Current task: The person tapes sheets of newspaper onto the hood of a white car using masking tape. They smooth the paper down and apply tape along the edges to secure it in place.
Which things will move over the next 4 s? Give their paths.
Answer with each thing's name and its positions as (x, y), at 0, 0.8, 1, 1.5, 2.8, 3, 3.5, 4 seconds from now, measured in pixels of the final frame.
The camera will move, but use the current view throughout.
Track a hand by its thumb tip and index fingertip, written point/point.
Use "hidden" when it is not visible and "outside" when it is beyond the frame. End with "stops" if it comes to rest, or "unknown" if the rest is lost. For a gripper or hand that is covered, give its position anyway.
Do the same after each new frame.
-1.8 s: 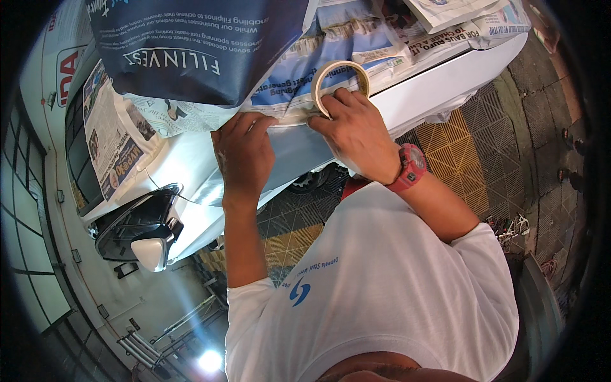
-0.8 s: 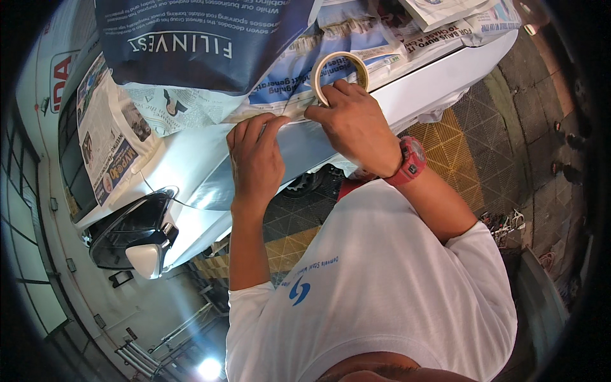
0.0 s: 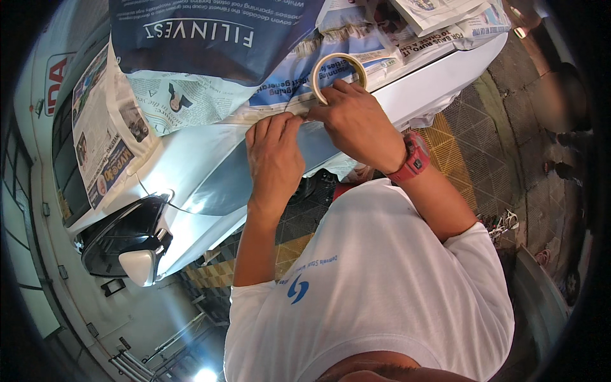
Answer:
roll of masking tape: (339, 79) (361, 71) (361, 71) (374, 66) (380, 71) (377, 72) (408, 108) (347, 174)
left hand: (290, 135)/(300, 119) (300, 134)/(314, 115) (303, 130)/(313, 115) (310, 127)/(320, 112) (321, 127)/(329, 109) (319, 126)/(327, 110) (265, 142)/(278, 122) (324, 183)/(317, 164)
right hand: (330, 119)/(317, 115) (348, 108)/(338, 106) (349, 107)/(339, 107) (360, 99)/(350, 97) (367, 111)/(352, 102) (365, 112)/(347, 99) (388, 143)/(376, 122) (347, 204)/(329, 153)

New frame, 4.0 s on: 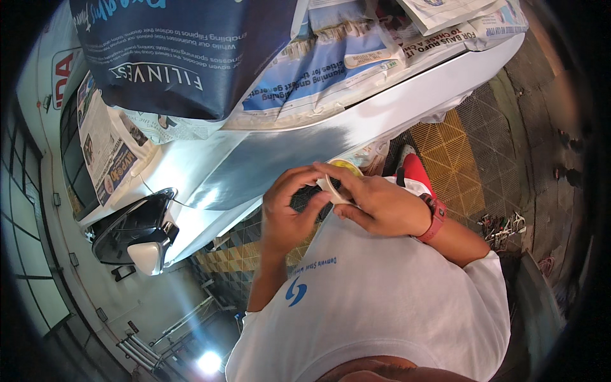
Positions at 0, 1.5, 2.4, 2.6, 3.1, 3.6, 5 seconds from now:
roll of masking tape: (341, 180) (303, 99) (304, 78) (303, 77) (303, 74) (313, 94) (434, 155)
left hand: (318, 189)/(311, 169) (240, 122)/(235, 118) (241, 120)/(237, 109) (240, 125)/(243, 119) (237, 126)/(248, 120) (226, 141)/(236, 127) (240, 137)/(245, 117)
right hand: (340, 211)/(323, 159) (268, 126)/(271, 113) (271, 121)/(271, 112) (271, 121)/(269, 110) (272, 120)/(269, 109) (279, 130)/(271, 118) (384, 162)/(383, 148)

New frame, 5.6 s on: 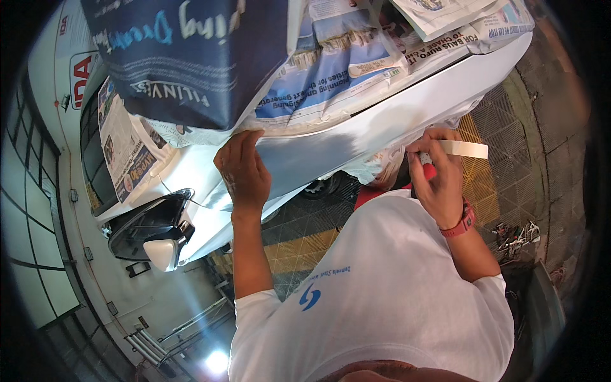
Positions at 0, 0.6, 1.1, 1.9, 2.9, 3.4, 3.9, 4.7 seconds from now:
roll of masking tape: (461, 149) (423, 139) (374, 184) (356, 102) (349, 96) (342, 89) (341, 89) (363, 84)
left hand: (253, 151)/(260, 132) (296, 159)/(300, 139) (339, 186)/(331, 187) (285, 143)/(268, 125) (290, 140)/(298, 129) (291, 137)/(297, 128) (287, 144)/(293, 129) (308, 141)/(314, 127)
right hand: (415, 160)/(415, 148) (413, 175)/(410, 152) (368, 195)/(360, 185) (309, 140)/(318, 120) (331, 133)/(321, 128) (329, 128)/(319, 123) (328, 129)/(317, 124) (342, 122)/(334, 118)

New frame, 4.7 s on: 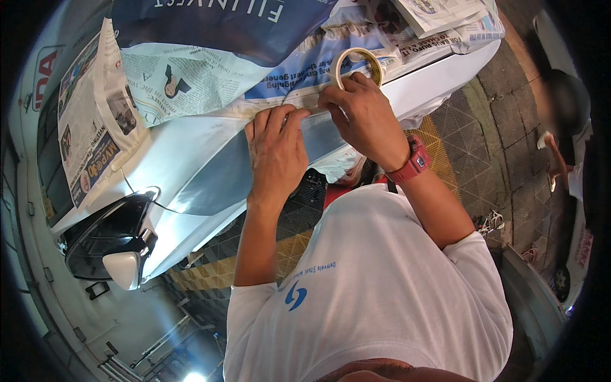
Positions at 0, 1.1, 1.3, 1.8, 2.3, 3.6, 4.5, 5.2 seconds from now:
roll of masking tape: (358, 72) (389, 77) (420, 94) (406, 120) (423, 120) (426, 132) hidden hidden
left hand: (298, 127)/(305, 112) (304, 130)/(313, 111) (318, 129)/(325, 107) (312, 111)/(309, 99) (316, 110)/(313, 101) (314, 131)/(308, 133) (324, 103)/(316, 107) (348, 121)/(345, 98)
right hand: (334, 108)/(327, 103) (363, 115)/(355, 104) (392, 123)/(388, 109) (392, 147)/(386, 128) (411, 144)/(407, 129) (420, 142)/(415, 132) (422, 67)/(427, 59) (421, 58)/(432, 56)

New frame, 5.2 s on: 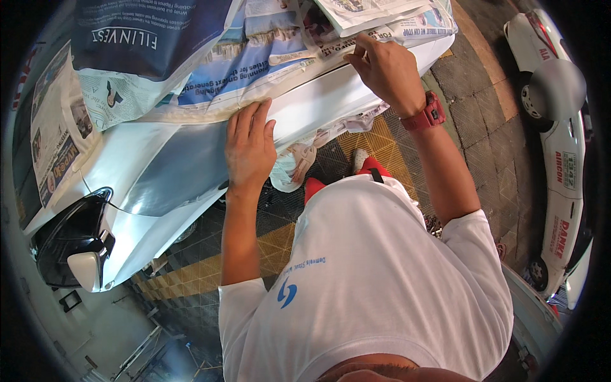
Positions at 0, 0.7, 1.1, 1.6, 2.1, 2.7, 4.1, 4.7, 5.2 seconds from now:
left hand: (272, 121)/(269, 100) (276, 119)/(271, 98) (275, 119)/(271, 99) (278, 115)/(272, 97) (339, 104)/(342, 76) (335, 111)/(341, 87) (356, 105)/(363, 84) (376, 98)/(381, 72) (374, 99)/(380, 73)
right hand: (348, 56)/(360, 53) (349, 63)/(359, 56) (351, 63)/(359, 56) (350, 57)/(355, 53) (350, 55)/(352, 49) (388, 49)/(392, 45) (384, 46)/(388, 43) (388, 44)/(389, 39) (454, 60)/(455, 66)

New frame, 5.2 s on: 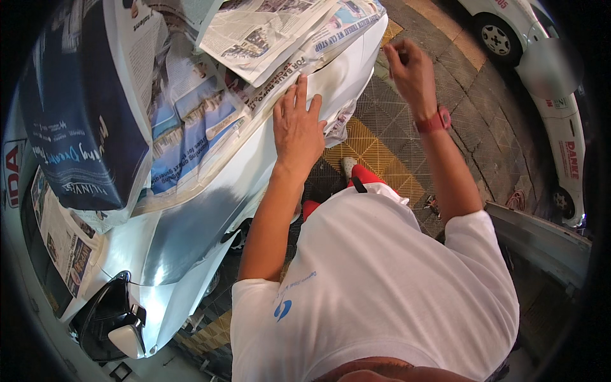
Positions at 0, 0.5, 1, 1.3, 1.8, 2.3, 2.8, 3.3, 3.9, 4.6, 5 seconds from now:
roll of masking tape: hidden hidden hidden hidden hidden hidden hidden (355, 175) (374, 136) (348, 68) hidden
left hand: (322, 123)/(318, 96) (321, 122)/(317, 99) (333, 119)/(325, 82) (293, 153)/(275, 124) (220, 196)/(202, 184) (205, 178)/(199, 178) (205, 175)/(199, 174) (249, 174)/(240, 153) (342, 119)/(334, 92) (291, 88)/(283, 92) (288, 81)/(284, 79)
right hand: (386, 49)/(391, 53) (393, 131)/(394, 137) (376, 116)/(378, 120) (376, 123)/(379, 128) (368, 137)/(371, 140) (363, 169)/(366, 172) (361, 172)/(362, 174) (354, 172)/(356, 166) (373, 144)/(369, 125) (354, 74)/(352, 71) (353, 63)/(358, 61)

